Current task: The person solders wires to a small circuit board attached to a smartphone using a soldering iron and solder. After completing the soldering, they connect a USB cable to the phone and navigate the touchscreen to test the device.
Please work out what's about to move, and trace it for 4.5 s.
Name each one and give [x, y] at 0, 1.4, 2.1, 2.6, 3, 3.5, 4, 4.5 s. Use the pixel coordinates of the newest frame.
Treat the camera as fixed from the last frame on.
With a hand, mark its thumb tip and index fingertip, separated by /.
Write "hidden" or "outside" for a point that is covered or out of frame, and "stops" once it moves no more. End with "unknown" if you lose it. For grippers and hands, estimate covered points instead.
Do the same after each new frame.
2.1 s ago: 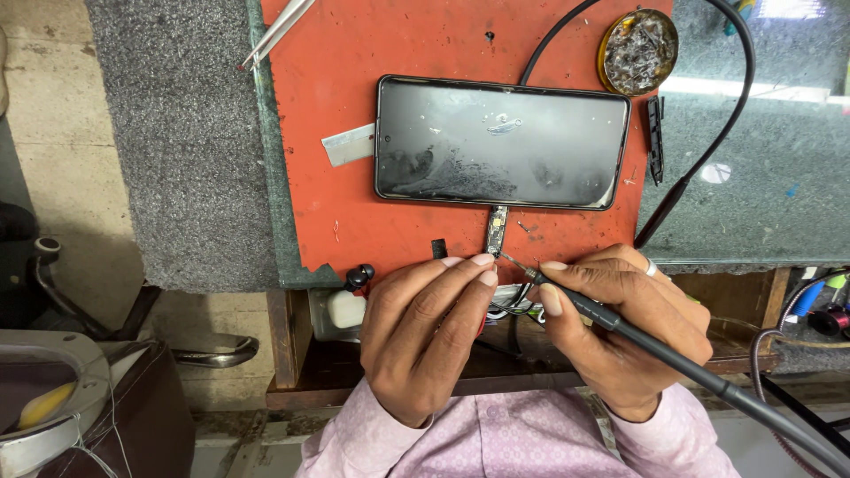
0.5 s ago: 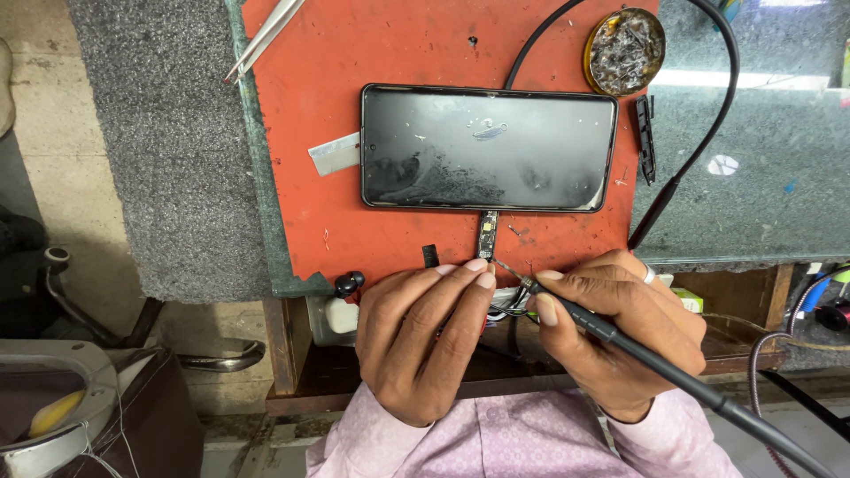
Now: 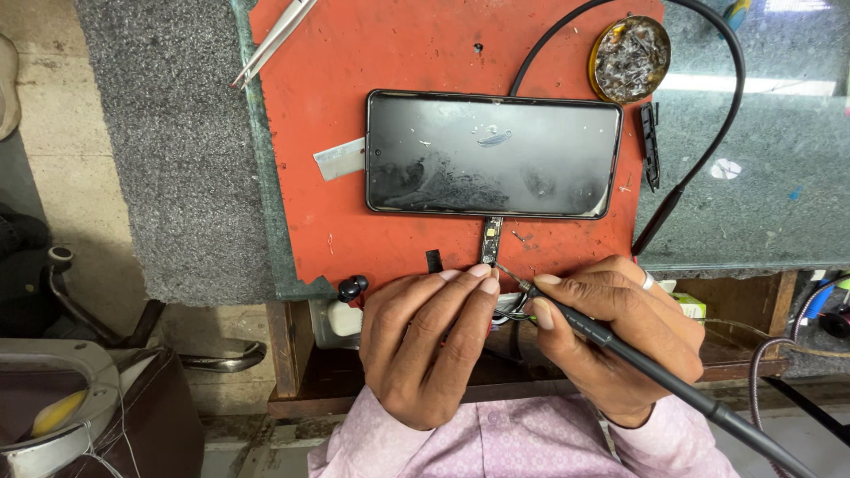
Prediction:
black smartphone: [493, 155] [493, 155] [493, 155] [493, 155] [493, 155] [513, 169] outside [843, 147]
soldering iron: [640, 360] [648, 353] outside hidden hidden hidden hidden outside
black neckband earphones with red wires: [491, 239] [494, 236] [487, 256] [504, 238] [504, 238] [507, 234] [519, 212] [506, 191]
left hand: [499, 290]/[492, 275] [496, 295]/[495, 277] [495, 310]/[483, 301] [510, 379]/[440, 301] [498, 308]/[481, 278] [528, 310]/[506, 277] [537, 272]/[511, 253] [509, 255]/[486, 257]
right hand: [536, 289]/[560, 276] [567, 286]/[582, 275] outside outside [680, 275]/[771, 210] [559, 272]/[686, 144] [836, 231]/outside [792, 225]/outside

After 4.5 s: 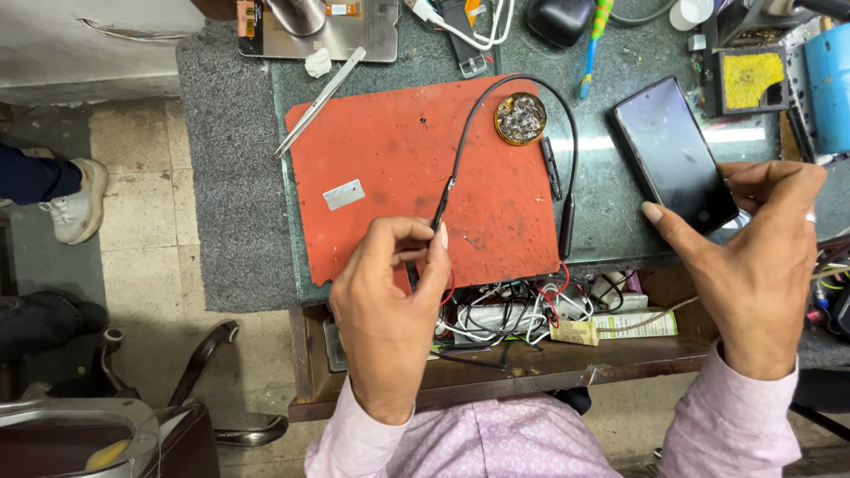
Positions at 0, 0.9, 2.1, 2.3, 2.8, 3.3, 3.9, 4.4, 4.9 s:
black smartphone: [673, 157] [686, 152] [686, 152] [686, 152] [686, 152] [686, 152] [697, 146] [667, 139] [632, 142]
black neckband earphones with red wires: [442, 206] [474, 208] [448, 201] [448, 201] [491, 185] [503, 173] [485, 170] [474, 167] [461, 181]
left hand: [441, 237]/[425, 239] [408, 240]/[394, 206] [401, 196]/[394, 175] [423, 171]/[419, 159] [479, 210]/[491, 167] [506, 215]/[511, 179] [498, 200]/[493, 167] [493, 196]/[484, 159] [453, 196]/[430, 139]
right hand: [650, 209]/[756, 183] [502, 161]/[477, 158] [543, 226]/[548, 193] [457, 250]/[488, 231] [508, 228]/[501, 204] [521, 229]/[539, 200] [689, 221]/[812, 166] [703, 200]/[804, 153] [722, 219]/[774, 204]

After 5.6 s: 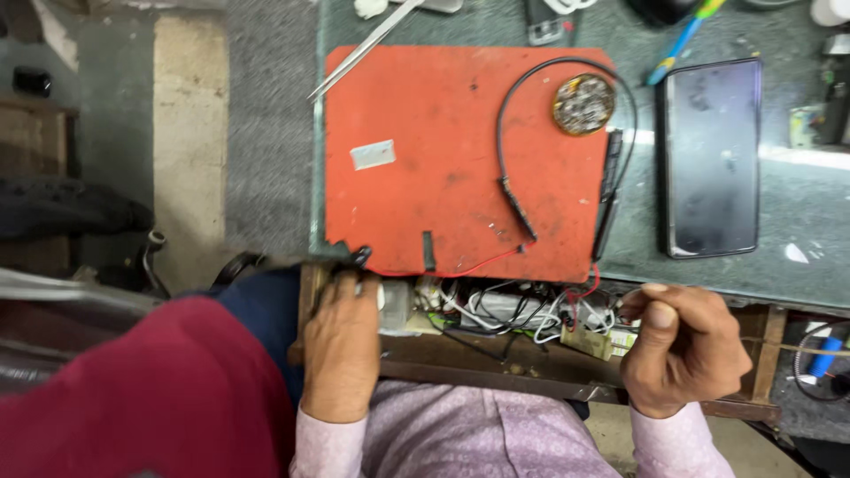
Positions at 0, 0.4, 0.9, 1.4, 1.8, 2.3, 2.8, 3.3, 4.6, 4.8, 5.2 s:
black smartphone: [711, 157] [711, 157] [711, 157] [711, 157] [711, 157] [711, 157] [711, 157] [709, 162] [674, 169] stops
white earbud charging case: hidden [383, 326] [567, 358] [493, 335] [480, 336] [500, 350] [414, 362] [360, 307] [359, 315] stops
left hand: [374, 302]/[376, 276] [405, 343]/[385, 323] [543, 363]/[546, 335] [476, 349]/[468, 311] [468, 357]/[451, 314] [482, 363]/[474, 319] [395, 360]/[422, 327] [339, 341]/[382, 302] [499, 363]/[502, 353] stops
right hand: [665, 302]/[667, 292] [638, 306]/[638, 297] [581, 366]/[591, 323] [670, 369]/[689, 325] [747, 407]/[766, 372] [549, 367]/[543, 331] [724, 286]/[841, 249] [659, 216]/[837, 146] [681, 254]/[835, 186] [670, 250]/[818, 185] [705, 247]/[844, 185]

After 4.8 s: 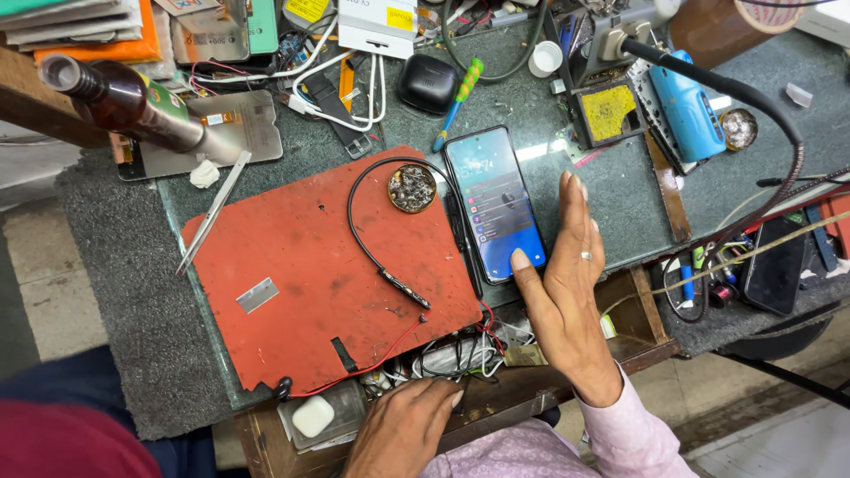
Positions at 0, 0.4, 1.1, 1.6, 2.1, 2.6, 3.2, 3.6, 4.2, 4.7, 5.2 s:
left hand: [452, 399]/[453, 389] [453, 399]/[454, 388] [436, 410]/[437, 381] [425, 412]/[428, 379] [415, 413]/[421, 377] [409, 420]/[424, 380] [434, 408]/[432, 383] [366, 340]/[354, 315] [394, 298]/[400, 268] [413, 293]/[408, 263] [407, 288]/[397, 255]
right hand: [519, 259]/[579, 184] [535, 250]/[592, 179] [581, 253]/[583, 221] [542, 234]/[543, 183] [546, 236]/[552, 182] [555, 247]/[557, 200] [545, 191]/[541, 155] [434, 315]/[442, 293] [444, 307]/[444, 307] [446, 308]/[446, 306] [530, 186]/[526, 132]

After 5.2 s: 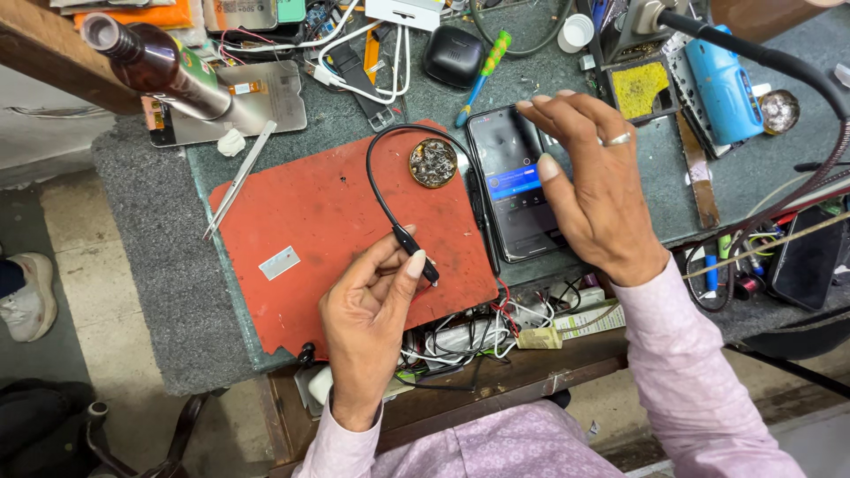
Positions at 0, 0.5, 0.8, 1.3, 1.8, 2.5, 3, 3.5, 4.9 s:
right hand: [548, 162]/[547, 104] [581, 200]/[565, 165] [586, 200]/[571, 165] [551, 183]/[550, 128] [571, 196]/[554, 161] [532, 196]/[525, 151] [563, 201]/[559, 173] [569, 241]/[571, 220] [572, 245]/[579, 224]

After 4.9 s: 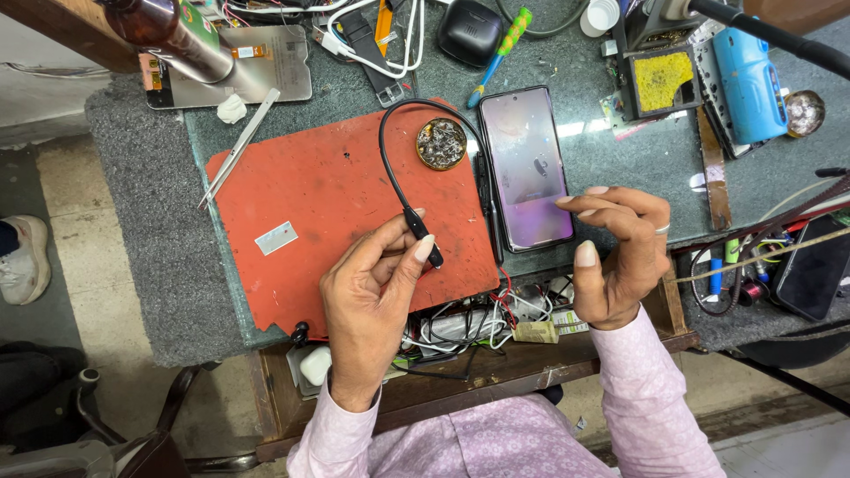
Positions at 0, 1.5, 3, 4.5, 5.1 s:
right hand: [580, 238]/[589, 217] [568, 238]/[572, 216] [592, 262]/[596, 226] [597, 258]/[618, 221] [578, 249]/[610, 209]

